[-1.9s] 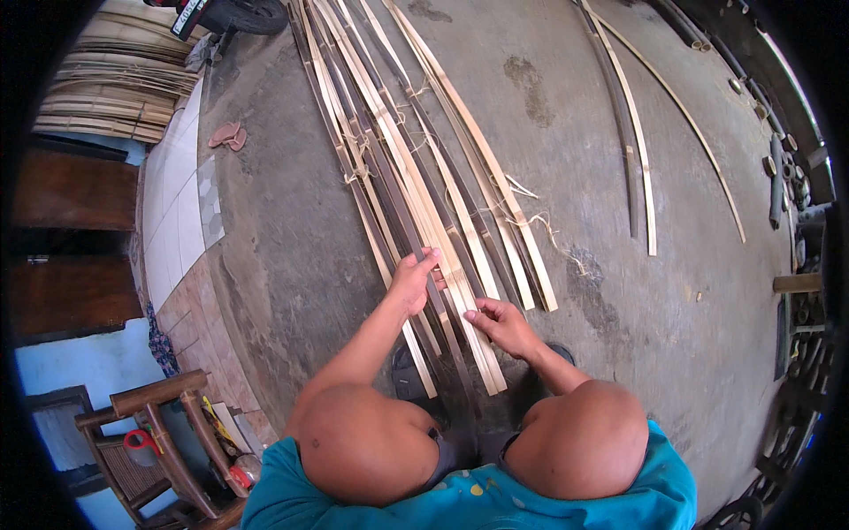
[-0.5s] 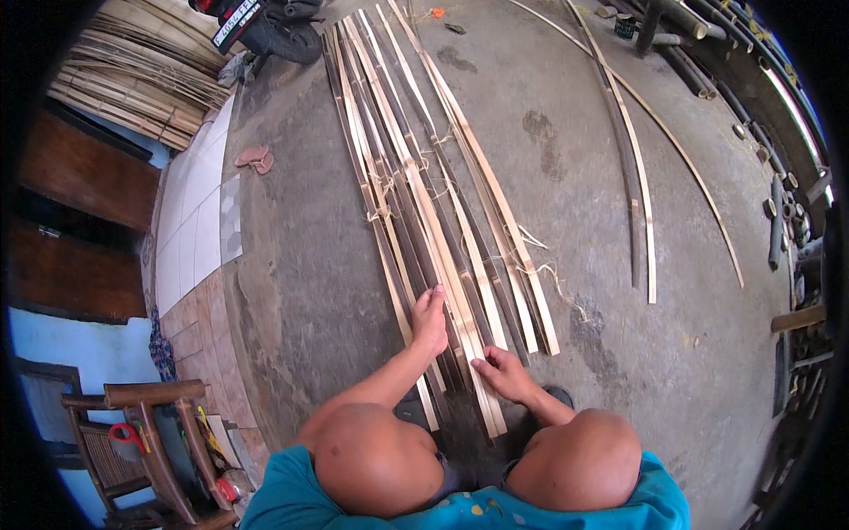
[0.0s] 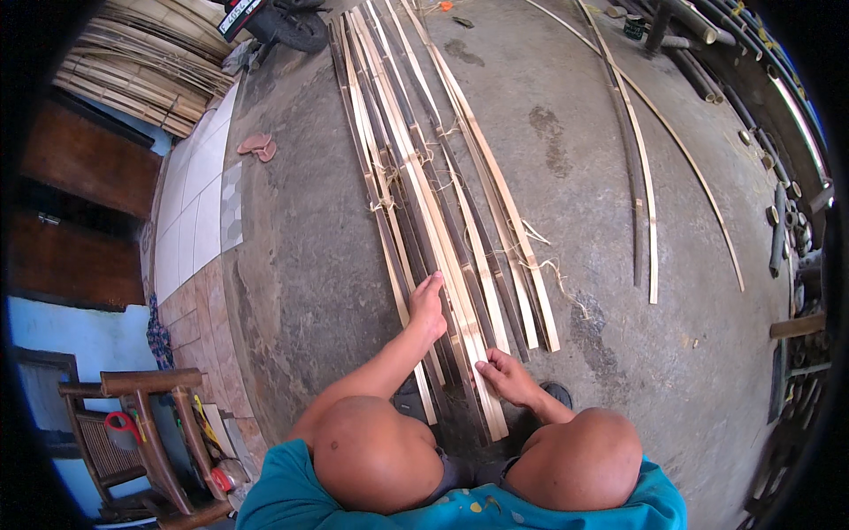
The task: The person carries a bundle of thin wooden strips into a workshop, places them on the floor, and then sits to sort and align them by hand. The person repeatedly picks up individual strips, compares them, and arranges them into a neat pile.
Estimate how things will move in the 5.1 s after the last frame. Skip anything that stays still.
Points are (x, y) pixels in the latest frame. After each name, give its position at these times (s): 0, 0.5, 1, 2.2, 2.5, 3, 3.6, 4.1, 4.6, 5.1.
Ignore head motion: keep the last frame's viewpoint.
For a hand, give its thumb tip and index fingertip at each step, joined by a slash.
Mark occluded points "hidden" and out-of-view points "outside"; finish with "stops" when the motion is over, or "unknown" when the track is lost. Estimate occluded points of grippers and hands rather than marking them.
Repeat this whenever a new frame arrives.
pale bamboo strip: (424, 192) (425, 195) (437, 213) (630, 108) (673, 118) stops
pale flexible bamboo strip: (418, 195) (419, 197) (429, 214) (420, 210) (415, 198) (439, 165) (639, 61) (638, 104) (664, 177) (664, 177)
dark thin bamboo strip: (410, 197) (411, 200) (422, 219) (420, 211) (418, 196) (450, 158) (477, 92) (453, 105) (488, 93) (583, 102)
left hand: (437, 273)/(445, 273) (436, 270)/(442, 270) (449, 285)/(455, 291) (445, 287)/(449, 293) (444, 290)/(448, 295) (489, 260)/(492, 264) (533, 158)/(532, 166) (505, 150)/(504, 153) (546, 163)/(544, 171) (586, 161)/(576, 167)
right hand: (478, 363)/(476, 367) (476, 375)/(478, 373) (477, 371)/(475, 365) (676, 260)/(679, 259) (726, 249)/(729, 249) (680, 227)/(689, 210) (685, 225)/(683, 213) (677, 267)/(678, 263) (650, 226)/(658, 215) (709, 256)/(713, 245)

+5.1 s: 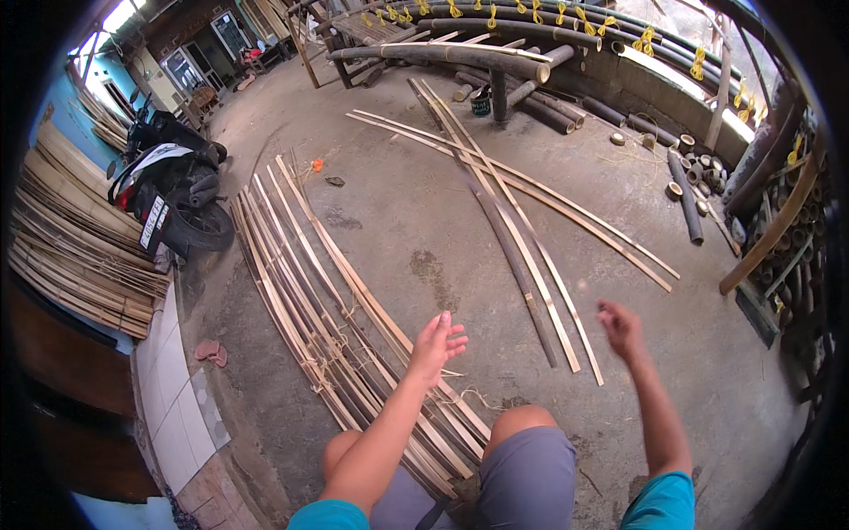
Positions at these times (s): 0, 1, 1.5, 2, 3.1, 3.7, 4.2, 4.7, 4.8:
dark thin bamboo strip: (439, 250) (550, 196) (494, 250) stops
tied bundle of bamboo strips: (320, 386) (320, 386) (320, 386) (349, 409) (356, 413) stops
left hand: (447, 318)/(448, 316) (372, 399)/(374, 384) (344, 430)/(344, 430) (393, 465)/(394, 463) (389, 465)/(398, 460) (389, 464)/(397, 459) (389, 462)/(397, 458) stops
right hand: (599, 317)/(601, 304) (640, 243)/(642, 233) (471, 419)/(468, 415) (449, 502)/(449, 498) (434, 504)/(441, 502) (490, 445)/(495, 424) (460, 471)/(462, 462) (446, 509)/(455, 507) (447, 506)/(458, 505)

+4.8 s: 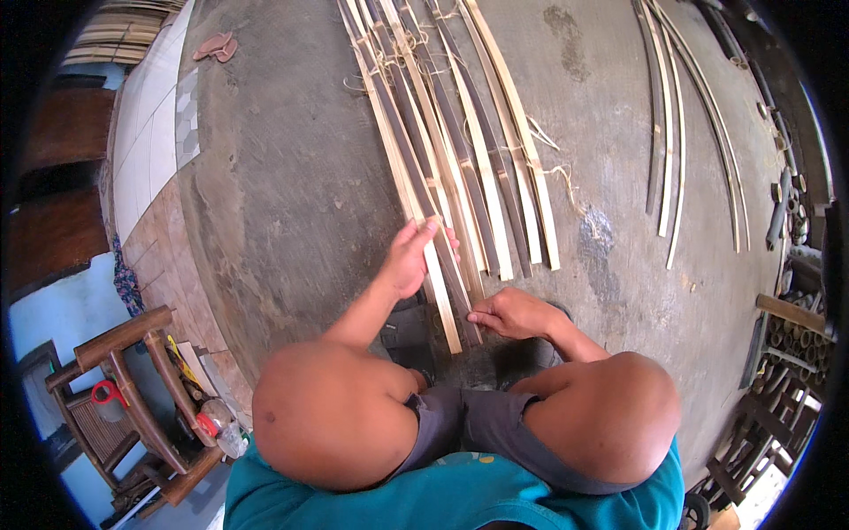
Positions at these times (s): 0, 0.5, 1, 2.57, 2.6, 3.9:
tied bundle of bamboo strips: (397, 132) (414, 117) (410, 113) (418, 120) stops
left hand: (429, 222)/(441, 218) (456, 241)/(469, 247) (393, 91)/(398, 93) (419, 129)/(431, 122) (412, 119)/(424, 109) (388, 95)/(394, 87)
right hand: (473, 314)/(482, 318) (470, 279)/(475, 253) (473, 317)/(473, 314) (477, 300)/(478, 302) (476, 303)/(476, 305) (475, 306)/(475, 307)

